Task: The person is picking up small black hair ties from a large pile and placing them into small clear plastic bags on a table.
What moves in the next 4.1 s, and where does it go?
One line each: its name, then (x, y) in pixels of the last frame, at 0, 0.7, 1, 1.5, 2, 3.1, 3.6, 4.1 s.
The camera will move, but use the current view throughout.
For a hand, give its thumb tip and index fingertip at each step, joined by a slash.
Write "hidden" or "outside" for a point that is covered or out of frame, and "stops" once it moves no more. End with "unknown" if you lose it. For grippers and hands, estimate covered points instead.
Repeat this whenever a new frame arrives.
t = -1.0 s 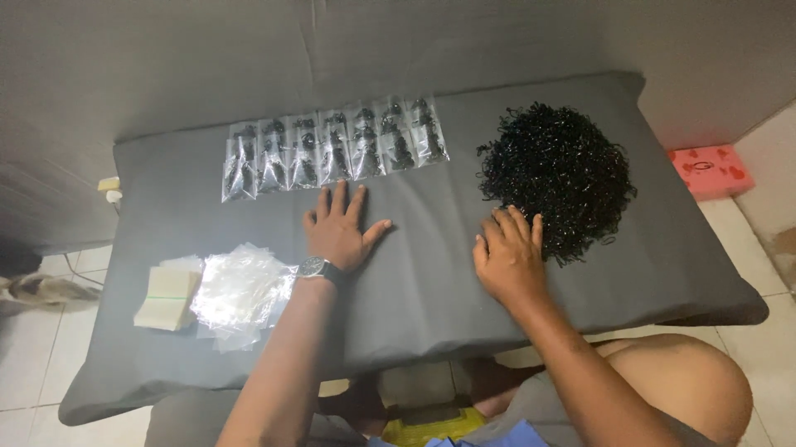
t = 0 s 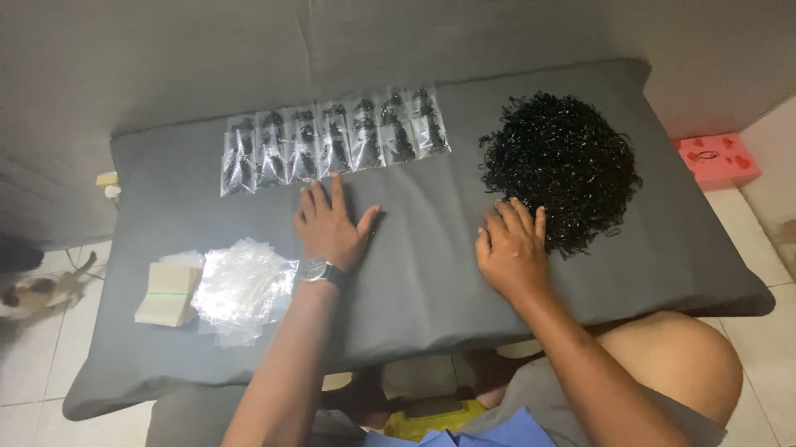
small clear plastic bag: hidden hidden hidden hidden (204, 305) (430, 264) (428, 253) (427, 256)
left hand: (379, 207)/(335, 177) (306, 279)/(292, 236) (290, 296)/(279, 265) (248, 293)/(245, 288) (203, 297)/(196, 280) (433, 260)/(430, 260) (429, 261)/(425, 237) (426, 260)/(429, 253)
right hand: (482, 233)/(487, 219) (479, 235)/(487, 213) (483, 237)/(488, 218) (486, 235)/(494, 217) (485, 237)/(493, 219) (437, 257)/(430, 244) (450, 254)/(450, 251) (444, 257)/(448, 254)

